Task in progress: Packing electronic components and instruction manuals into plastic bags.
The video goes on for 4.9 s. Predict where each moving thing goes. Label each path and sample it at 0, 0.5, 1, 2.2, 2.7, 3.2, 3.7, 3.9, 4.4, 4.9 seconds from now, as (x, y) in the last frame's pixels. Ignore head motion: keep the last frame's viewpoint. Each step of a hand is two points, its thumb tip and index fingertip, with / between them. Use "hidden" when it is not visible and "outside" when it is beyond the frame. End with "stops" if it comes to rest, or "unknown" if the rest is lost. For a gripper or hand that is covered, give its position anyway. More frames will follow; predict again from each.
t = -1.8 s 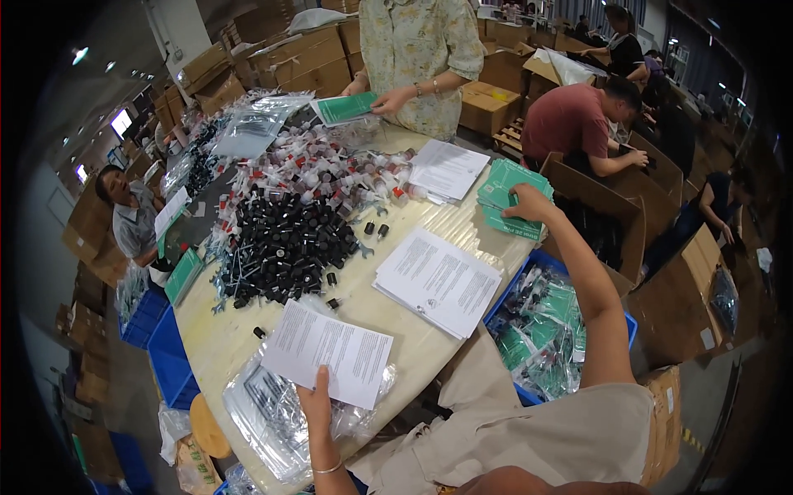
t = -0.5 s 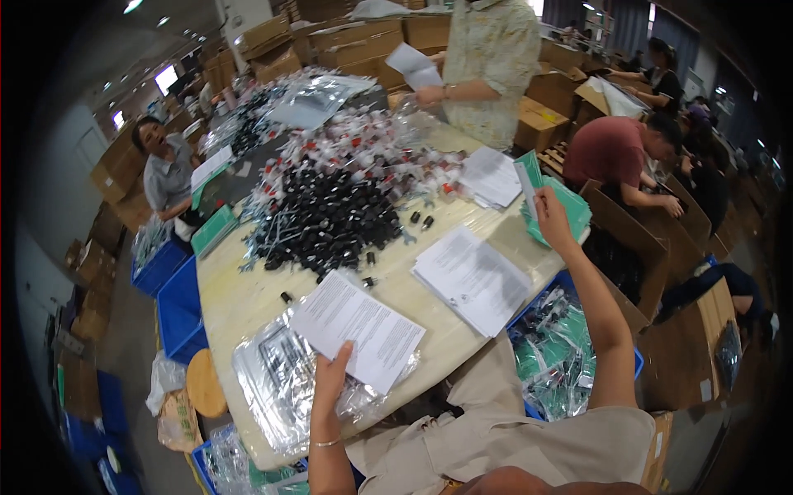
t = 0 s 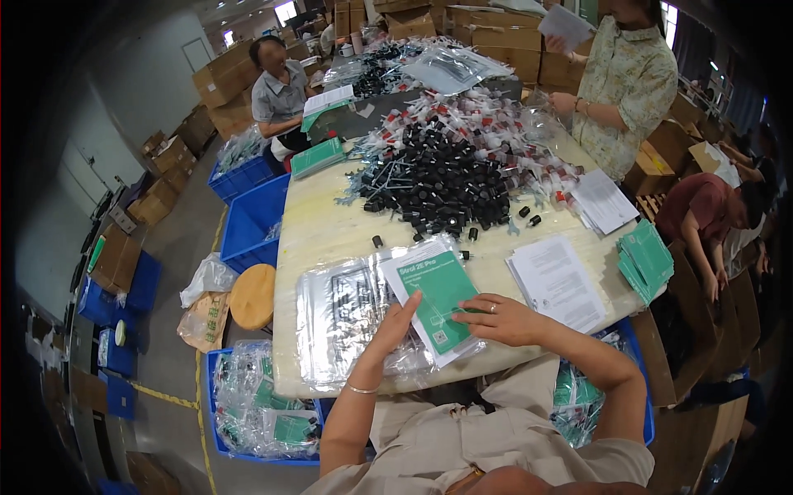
white instruction sheet: (403, 282) (395, 251) (429, 319) (328, 350) (330, 323) (350, 318) stops
green manual booklet: (440, 297) (433, 291) (445, 314) (307, 351) (305, 322) (319, 320) stops
clear plastic bag: (421, 346) (421, 340) (368, 338) (320, 355) (325, 316) (342, 313) (339, 313) (336, 315) stops
bunch of black knobs, wrench and hex key: (518, 219) (518, 219) (518, 219) (518, 219) (518, 219) (519, 220) (512, 227) (511, 212) (508, 172) (479, 194)
left hand: (416, 294)/(428, 301) (405, 296)/(413, 286) (342, 318)/(334, 277) (354, 362)/(346, 310) (367, 318)/(363, 274) (402, 308)/(404, 270) (399, 305)/(402, 273) (401, 305)/(403, 274) (403, 304)/(404, 273) (410, 306)/(409, 277)
right hand: (481, 333)/(478, 329) (480, 300)/(473, 285) (484, 287)/(479, 293) (335, 338)/(333, 330) (457, 235)/(455, 228) (521, 217)/(525, 210) (509, 228)/(516, 225) (514, 229)/(520, 223) (509, 186)/(518, 183) (406, 184)/(408, 185)

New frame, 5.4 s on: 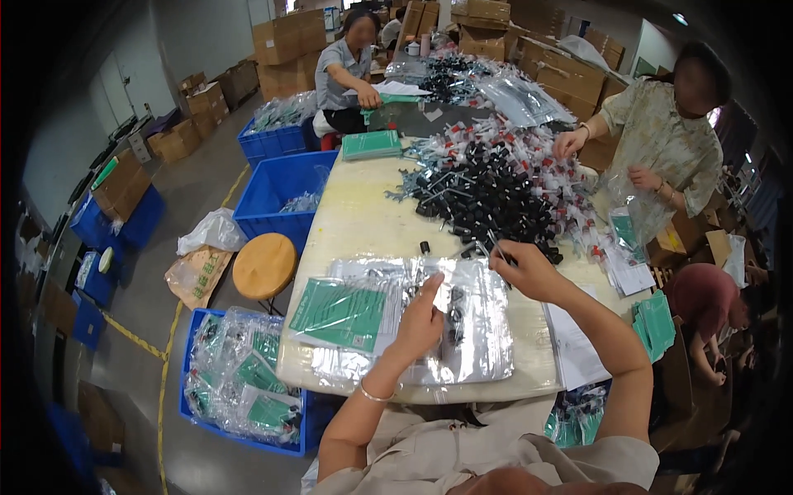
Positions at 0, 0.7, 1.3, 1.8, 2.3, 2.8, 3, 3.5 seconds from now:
white instruction sheet: (378, 317) hidden hidden (390, 314) (389, 310) (391, 310) (392, 308) (398, 307)
green manual booklet: (338, 313) (379, 322) (374, 303) (359, 302) (366, 296) stops
clear plastic bag: (362, 313) (400, 321) (394, 303) (378, 301) (382, 298) stops
bunch of black knobs, wrench and hex key: (499, 251) (427, 300) (403, 286) (363, 295) (375, 287) (379, 283) stops
handful of small red, white and black parts: hidden hidden hidden hidden hidden hidden (557, 208) (545, 221)
left hand: (434, 311)/(439, 278) (458, 321)/(473, 283) (438, 308)/(453, 269) (438, 309)/(452, 278) (434, 310)/(447, 281) (435, 309)/(449, 282) (434, 311)/(448, 286) (439, 312)/(456, 284)
right hand: (492, 259)/(496, 264) (412, 323)/(408, 331) (455, 305)/(445, 308) (552, 229)/(557, 214) (573, 250)/(574, 246) (556, 229)/(552, 221) (549, 228)/(549, 222) (539, 234)/(544, 232)

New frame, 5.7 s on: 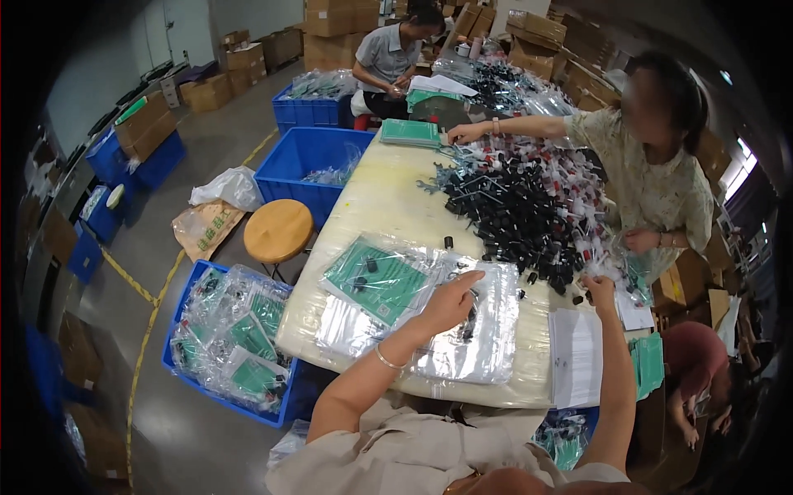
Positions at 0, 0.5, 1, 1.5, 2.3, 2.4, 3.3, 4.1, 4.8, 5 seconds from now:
green manual booklet: (375, 280) (377, 281) (382, 290) (372, 283) hidden hidden (524, 475) hidden hidden hidden
clear plastic bag: (394, 285) (401, 289) (410, 296) (400, 292) (651, 437) (641, 451) (520, 481) hidden hidden hidden
bunch of black knobs, wrench and hex key: (367, 273) (368, 275) (377, 292) (377, 283) hidden hidden hidden hidden hidden hidden
handful of small red, white and black parts: (592, 275) (504, 339) (415, 280) hidden hidden hidden hidden hidden hidden hidden
clear plastic bag: hidden hidden hidden hidden (461, 334) (461, 334) (461, 334) (439, 313) (426, 311) (425, 308)
left hand: (467, 296)/(482, 272) (478, 308)/(502, 270) (480, 329)/(512, 289) (456, 279)/(493, 234) (649, 367)/(664, 331) (623, 360)/(635, 340) (524, 337)/(535, 331) (485, 328)/(476, 319) (486, 326)/(481, 320) (487, 328)/(485, 318)
right hand: (581, 278)/(584, 289) (495, 325)/(494, 339) (424, 284)/(421, 275) (487, 334)/(484, 310) (670, 415)/(670, 409) (664, 438)/(663, 432) outside/(528, 492) (560, 428)/(552, 424) (499, 323)/(511, 296) (496, 323)/(500, 316)

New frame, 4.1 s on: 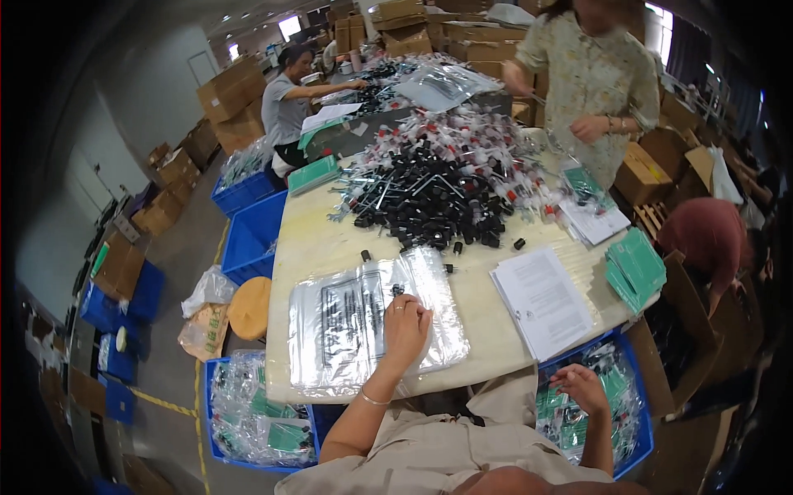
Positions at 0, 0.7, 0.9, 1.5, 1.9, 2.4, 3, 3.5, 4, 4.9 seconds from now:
clear plastic bag: (375, 322) (364, 325) (363, 323) (362, 325) (360, 327) (356, 327) (352, 327) (380, 320) (399, 298) (430, 345)
left hand: (431, 315)/(418, 312) (431, 314)/(423, 310) (431, 315)/(424, 307) (415, 323)/(409, 308) (400, 312)/(399, 313) (382, 313)/(387, 297) (363, 319)/(371, 278) (324, 309)/(342, 281) (373, 285)/(413, 253) (428, 333)/(457, 318)
right hand: (566, 376)/(557, 374) (438, 305)/(436, 277) (437, 306)/(439, 298) (405, 311)/(409, 317) (401, 311)/(405, 321) (399, 308)/(405, 323) (406, 325)/(408, 313) (440, 347)/(437, 322) (535, 355)/(545, 332) (536, 351)/(543, 327)

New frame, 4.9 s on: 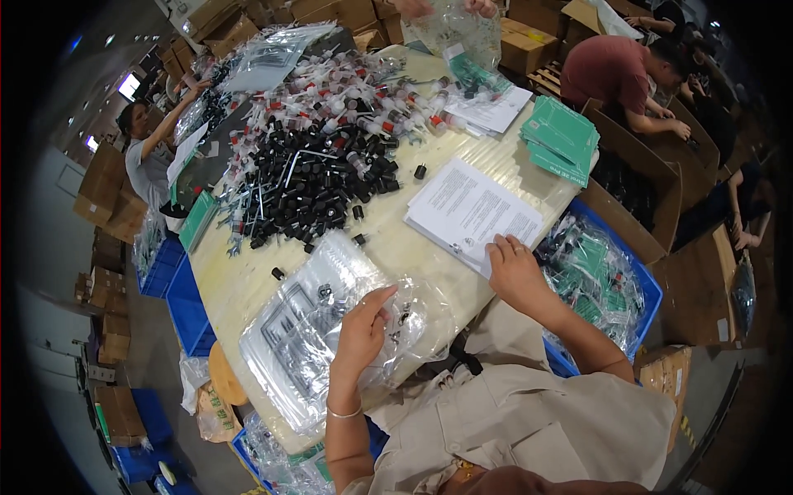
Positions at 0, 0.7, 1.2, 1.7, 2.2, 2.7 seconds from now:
clear plastic bag: (384, 332) (397, 338) (406, 338) (407, 337) (405, 336) (385, 335)
white instruction sheet: (475, 217) (409, 276) (412, 278) (411, 275) (408, 274) (397, 276)
green manual booklet: (561, 136) (561, 136) (558, 131) (557, 133) (530, 141) (461, 152)
left hand: (376, 318)/(394, 289) (385, 286)/(391, 303) (378, 286)/(387, 290) (376, 285)/(386, 291) (377, 284)/(385, 289) (362, 285)/(374, 298)
right hand: (497, 273)/(492, 245) (450, 305)/(436, 282) (530, 144)/(540, 126) (535, 145)/(539, 136) (529, 172)/(529, 146) (499, 184)/(476, 164)

